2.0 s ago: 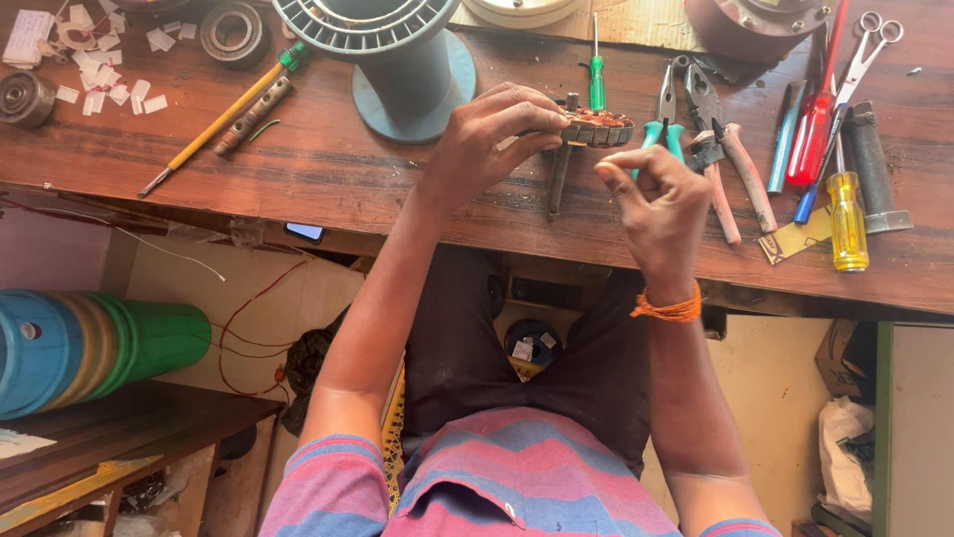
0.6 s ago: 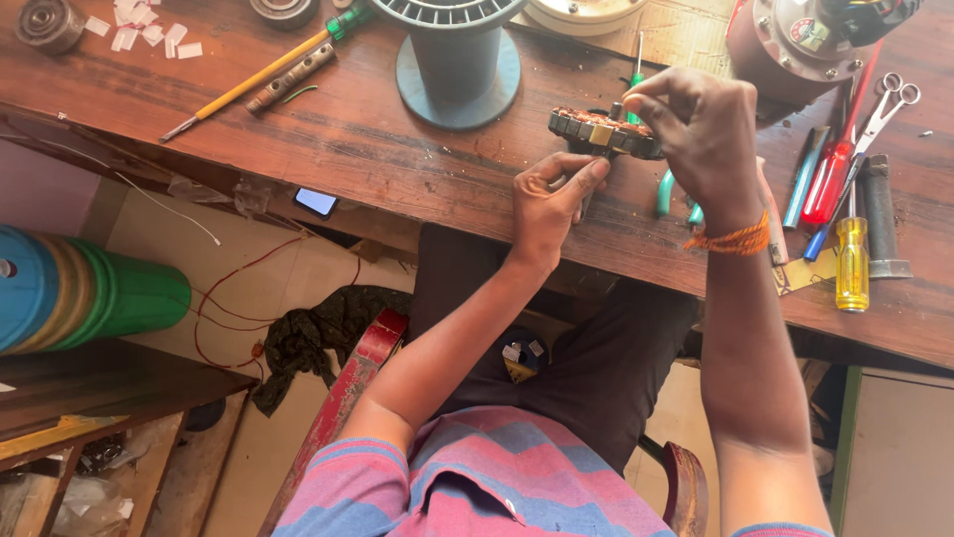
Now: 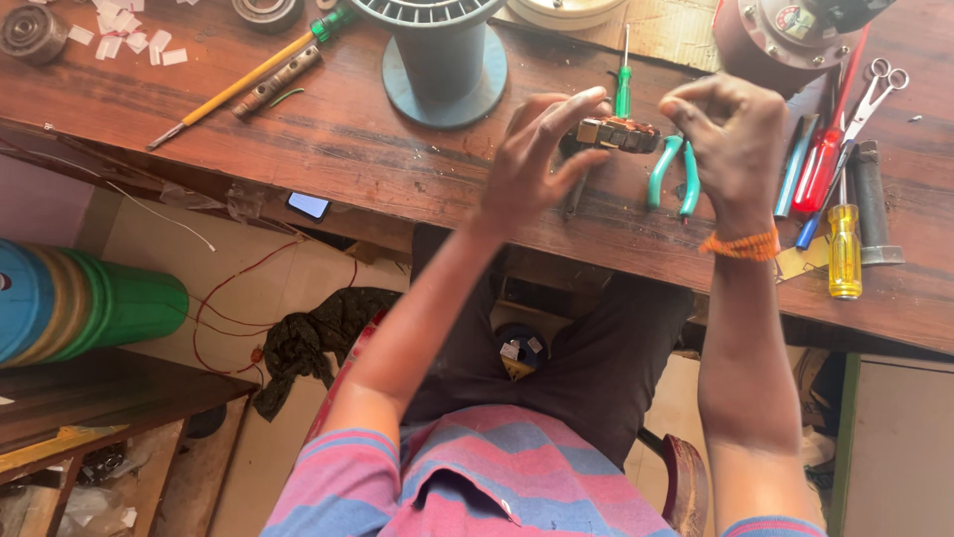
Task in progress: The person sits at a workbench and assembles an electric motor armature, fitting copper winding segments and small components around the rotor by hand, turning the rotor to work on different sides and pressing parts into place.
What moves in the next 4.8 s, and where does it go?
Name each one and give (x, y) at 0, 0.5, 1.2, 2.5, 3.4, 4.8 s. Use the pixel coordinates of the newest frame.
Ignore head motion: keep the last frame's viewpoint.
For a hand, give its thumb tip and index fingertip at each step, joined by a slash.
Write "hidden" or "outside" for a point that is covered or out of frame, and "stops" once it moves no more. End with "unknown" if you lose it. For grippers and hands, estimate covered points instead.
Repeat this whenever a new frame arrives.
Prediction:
thin copper wire strand: (644, 110) (611, 169) (641, 130) hidden (655, 110) (598, 159)
left hand: (609, 154)/(596, 92) (589, 156)/(594, 124) (586, 181)/(593, 115) (579, 147)/(584, 129) (576, 145)/(584, 126) (569, 146)/(602, 117)
right hand: (666, 106)/(672, 98) (622, 179)/(630, 172) (656, 132)/(667, 133) (614, 180)/(618, 181) (687, 99)/(692, 109) (608, 177)/(612, 167)

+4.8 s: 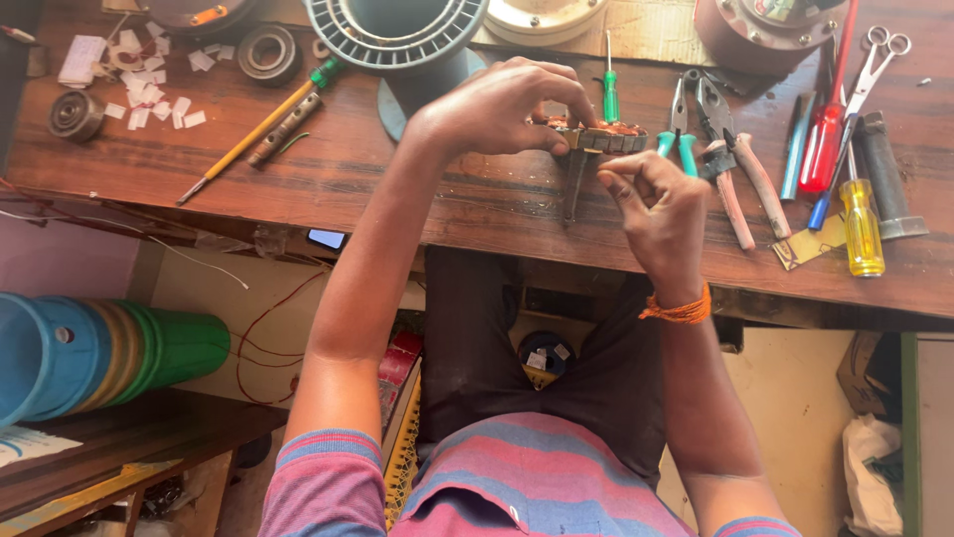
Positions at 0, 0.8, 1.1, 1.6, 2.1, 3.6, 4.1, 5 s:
thin copper wire strand: (593, 163) hidden hidden hidden hidden (641, 117) hidden hidden
left hand: (563, 154)/(591, 122) (577, 141)/(580, 85) (580, 145)/(610, 80) (567, 184)/(591, 164) (591, 173)/(591, 170) (577, 150)/(581, 126) stops
right hand: (605, 179)/(609, 169) (602, 92)/(612, 86) (615, 96)/(627, 91) (590, 208)/(597, 206) (599, 128)/(604, 118) (657, 105)/(665, 99) (624, 151)/(633, 147) (583, 196)/(581, 188)

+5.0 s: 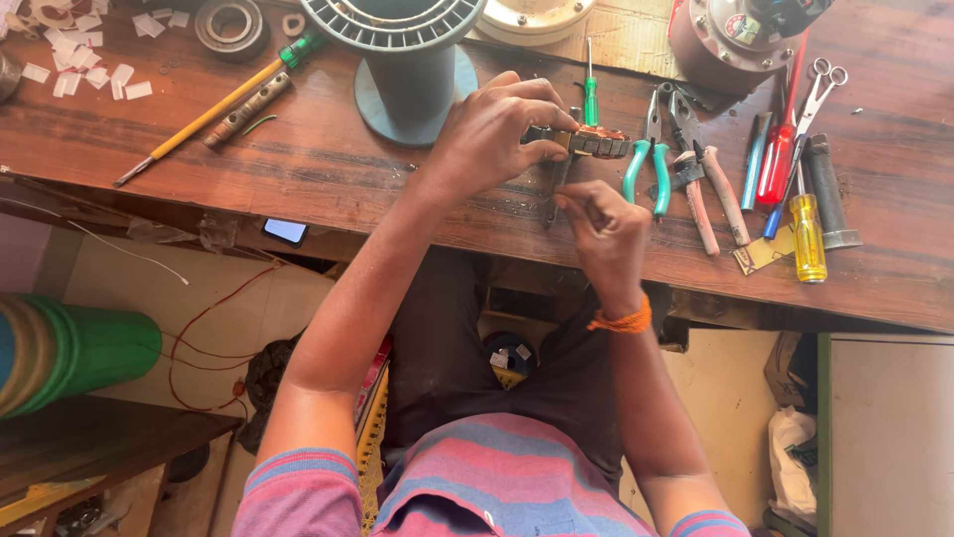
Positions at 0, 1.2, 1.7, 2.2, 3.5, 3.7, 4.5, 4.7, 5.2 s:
small folded yellow card piece: (564, 140) (564, 140) (564, 140) (564, 140) (530, 238) (537, 296) (560, 307) stops
left hand: (561, 157)/(573, 127) (572, 162)/(570, 117) (559, 153)/(571, 118) (552, 168)/(563, 112) (524, 260)/(531, 247) (520, 310)/(532, 299) (538, 325)/(542, 312) (543, 324)/(550, 308) (546, 313)/(541, 294)
right hand: (564, 199)/(562, 191) (578, 220)/(575, 203) (607, 114)/(600, 104) (599, 145)/(599, 131) (611, 306)/(599, 287) (557, 316)/(554, 282) (572, 310)/(577, 252) (567, 309)/(580, 250) (560, 317)/(627, 268)

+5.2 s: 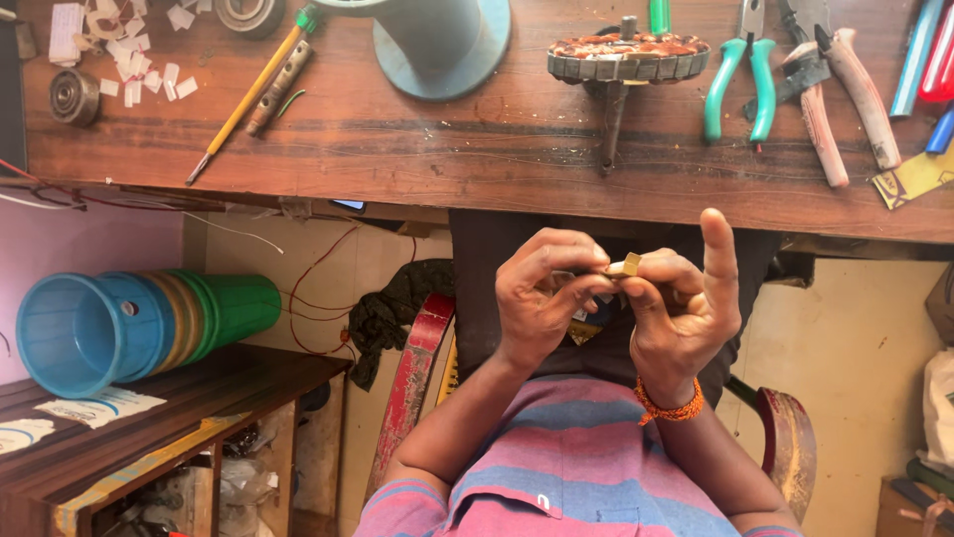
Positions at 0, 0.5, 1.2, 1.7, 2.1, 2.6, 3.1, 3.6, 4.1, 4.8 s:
copper-wound motor armature with shaft: (628, 61) (628, 61) (628, 61) (652, 60) (653, 58) (652, 53) (652, 51) (662, 58) (665, 60) (656, 61)
small folded yellow card piece: (625, 267) (615, 265) (698, 186) (671, 88) (690, 94) (682, 84) (667, 88) (652, 93) (637, 97) (633, 105)
left hand: (607, 278)/(600, 256) (610, 284)/(608, 267) (629, 177)/(620, 170) (621, 107)/(629, 54) (643, 108)/(645, 55) (622, 113)/(644, 53) (659, 104)/(665, 72) (642, 124)/(654, 95) (636, 131)/(627, 81) (618, 119)/(626, 98)
right hand: (626, 280)/(713, 215) (601, 289)/(625, 253) (670, 194)/(770, 183) (650, 110)/(758, 74) (672, 105)/(764, 89) (653, 89)/(764, 59) (705, 114)/(728, 109) (654, 110)/(672, 91) (646, 104)/(658, 95) (641, 117)/(651, 99)

